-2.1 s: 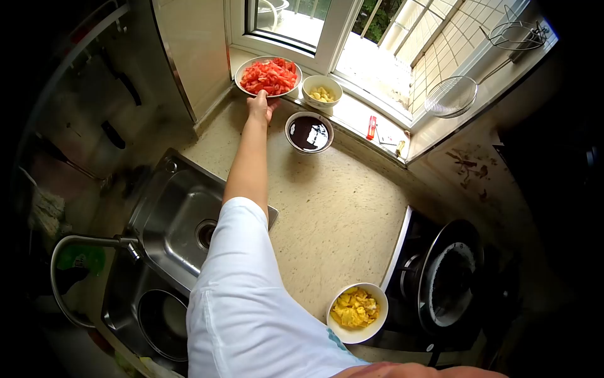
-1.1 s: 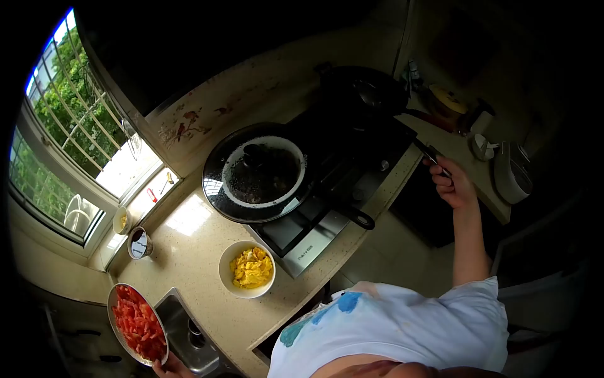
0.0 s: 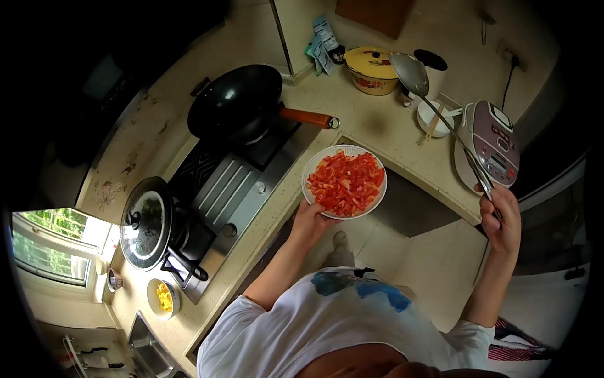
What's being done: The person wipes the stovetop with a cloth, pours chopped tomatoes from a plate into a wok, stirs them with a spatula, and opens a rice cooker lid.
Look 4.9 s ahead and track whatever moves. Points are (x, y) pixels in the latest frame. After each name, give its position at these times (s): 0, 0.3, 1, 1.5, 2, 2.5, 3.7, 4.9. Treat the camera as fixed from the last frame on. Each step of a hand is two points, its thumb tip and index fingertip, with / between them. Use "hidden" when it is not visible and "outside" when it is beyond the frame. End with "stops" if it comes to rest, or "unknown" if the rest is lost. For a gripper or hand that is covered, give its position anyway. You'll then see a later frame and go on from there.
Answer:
white plate: (344, 181) (357, 139) (374, 127) stops
chopped tomatoes: (346, 182) (359, 140) (375, 127) stops
metal spatula: (445, 121) (423, 79) (414, 49) (434, 47) (453, 47) (453, 47) (382, 75) (390, 62)
yellow enamel lid with flowers: (373, 62) (373, 62) (373, 62) (373, 62) (377, 64) (359, 51) (261, 52) (241, 58)
left hand: (323, 208)/(324, 187) (341, 153)/(339, 140) (359, 131)/(361, 128) (379, 85)/(373, 85) (378, 55)/(376, 56) (359, 43)/(358, 42) (236, 50)/(238, 44) (216, 63)/(215, 57)
right hand: (494, 190)/(479, 188) (475, 126)/(462, 129) (463, 72)/(454, 79) unknown

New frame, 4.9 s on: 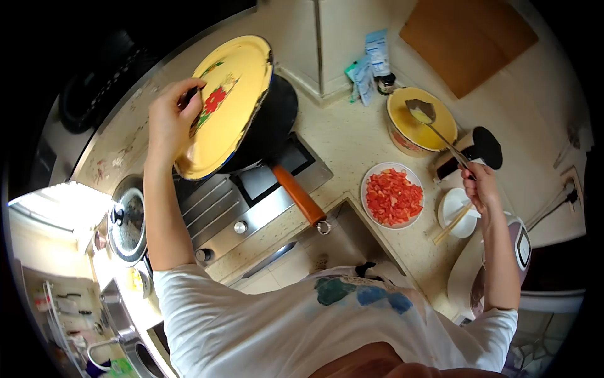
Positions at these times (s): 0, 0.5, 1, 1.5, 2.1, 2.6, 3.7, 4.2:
metal spatula: (444, 139) (328, 94) (273, 121) (287, 138) stops
yellow enamel lid with flowers: (223, 107) (175, 126) (163, 142) (343, 78) (421, 116) stops
left hand: (198, 96)/(200, 85) (149, 123)/(149, 111) (135, 140)/(137, 128) (342, 55)/(345, 47) (427, 106)/(426, 105) (433, 114)/(434, 109) outside outside
right hand: (470, 163)/(464, 168) (392, 109)/(389, 117) (324, 143)/(317, 133) (381, 179)/(381, 160) (501, 311)/(509, 301) (514, 295)/(516, 288) unknown

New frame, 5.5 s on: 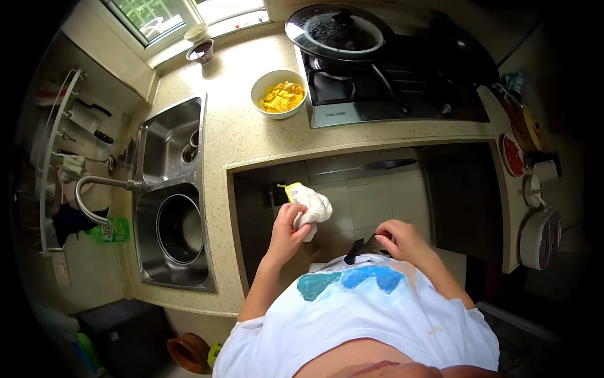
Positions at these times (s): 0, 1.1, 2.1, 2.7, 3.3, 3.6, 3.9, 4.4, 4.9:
white and yellow cloth: (310, 205) (430, 87) (431, 85) (484, 122) (497, 119) (497, 108) (503, 122) (493, 117) (497, 102)
left hand: (311, 224)/(306, 212) (431, 93)/(428, 86) (432, 84)/(432, 77) (484, 123)/(487, 116) (493, 120)/(497, 116) (495, 112)/(496, 106) (500, 125)/(503, 121) (491, 112)/(491, 104) (495, 110)/(499, 107)
right hand: (379, 240)/(380, 235) (482, 231)/(482, 231) (491, 164)/(490, 163) (502, 182)/(502, 181) (509, 192)/(509, 192) (508, 194)/(507, 194) (508, 198)/(506, 198) (510, 197)/(509, 195) (508, 203)/(508, 201)

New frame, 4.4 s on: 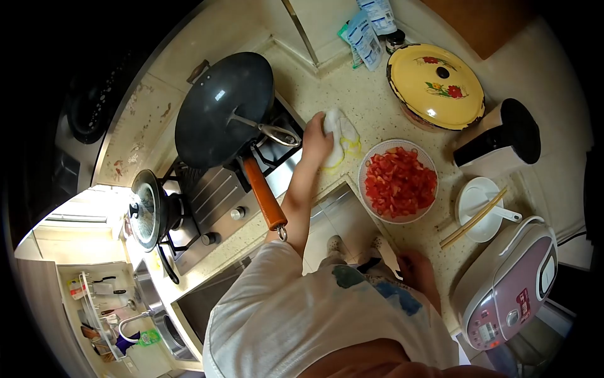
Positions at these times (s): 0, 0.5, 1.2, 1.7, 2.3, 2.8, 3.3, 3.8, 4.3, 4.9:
white plate: (398, 181) (398, 181) (398, 182) (399, 189) (315, 245) (231, 272) (212, 277) (200, 254) (196, 243) (195, 247)
chopped tomatoes: (400, 182) (400, 182) (399, 183) (401, 189) (318, 244) (234, 270) (215, 276) (202, 253) (198, 242) (197, 246)
metal spatula: (259, 126) (259, 126) (259, 126) (259, 126) (259, 126) (236, 105) (240, 109) (232, 106) (240, 121) (251, 124)
white and yellow cloth: (340, 135) (343, 98) (353, 139) stops
left hand: (330, 133)/(324, 119) (345, 114)/(351, 102) (362, 187)/(362, 177) (370, 197)/(369, 180) (285, 258)/(285, 236) (224, 293)/(216, 275) (207, 295)/(200, 280) (201, 276)/(195, 263) (200, 266)/(194, 256) (199, 279)/(194, 267)
right hand: (399, 263)/(400, 258) (403, 268)/(404, 264) (399, 255)/(398, 252) (394, 256)/(393, 253) (288, 177)/(281, 167) (240, 102)/(246, 94) (231, 111)/(237, 99) (232, 106)/(237, 96) (272, 124)/(251, 119) (356, 65)/(359, 62)

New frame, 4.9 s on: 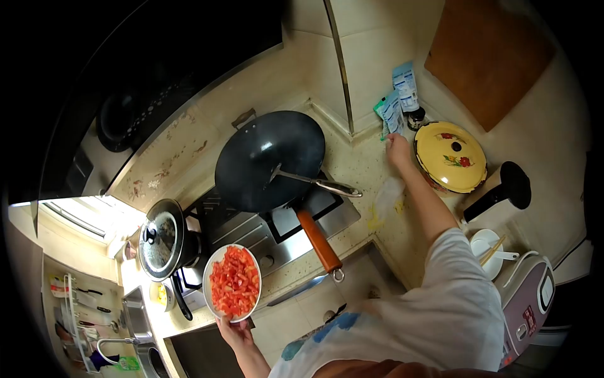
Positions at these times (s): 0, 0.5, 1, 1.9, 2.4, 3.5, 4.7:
metal spatula: (313, 180) (313, 180) (313, 180) (313, 180) (313, 180) (313, 180) (302, 175)
green seasoning packet: (381, 110) (381, 110) (375, 114) (363, 136) (301, 119) (278, 113) (367, 133)
light blue packet: (393, 114) (398, 120) (400, 141) stops
right hand: (387, 141)/(389, 138) (384, 134)/(389, 134) (376, 136)/(379, 135) (370, 138)/(371, 141) (306, 106)/(318, 103) (286, 101)/(294, 101) (328, 189)/(330, 179)

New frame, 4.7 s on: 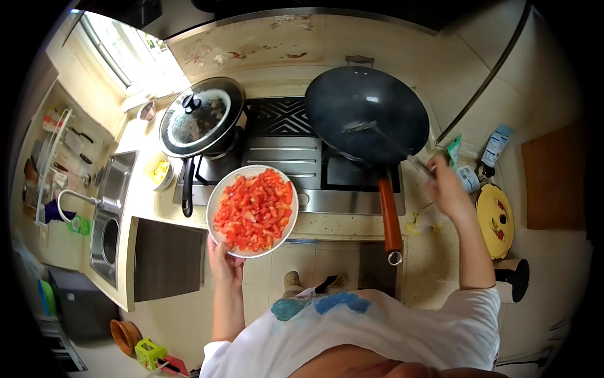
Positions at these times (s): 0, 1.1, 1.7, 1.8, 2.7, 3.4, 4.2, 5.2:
white plate: (253, 211) (276, 160) (341, 109) (343, 108) (263, 112) (222, 204) (222, 212) (247, 208)
chopped tomatoes: (254, 211) (279, 158) (352, 123) (363, 129) (358, 152) hidden hidden (346, 144)
metal spatula: (400, 149) (425, 147) (424, 168) (424, 172) (423, 177) (405, 170) (394, 149) (395, 144)
left hand: (229, 241)/(221, 222) (232, 170)/(239, 160) (314, 85)/(310, 82) (319, 83)/(313, 79) (228, 142)/(231, 126) (195, 225)/(195, 208) (193, 229)/(194, 213) (214, 230)/(213, 212)
right hand: (422, 181)/(428, 175) (455, 158)/(462, 159) unknown

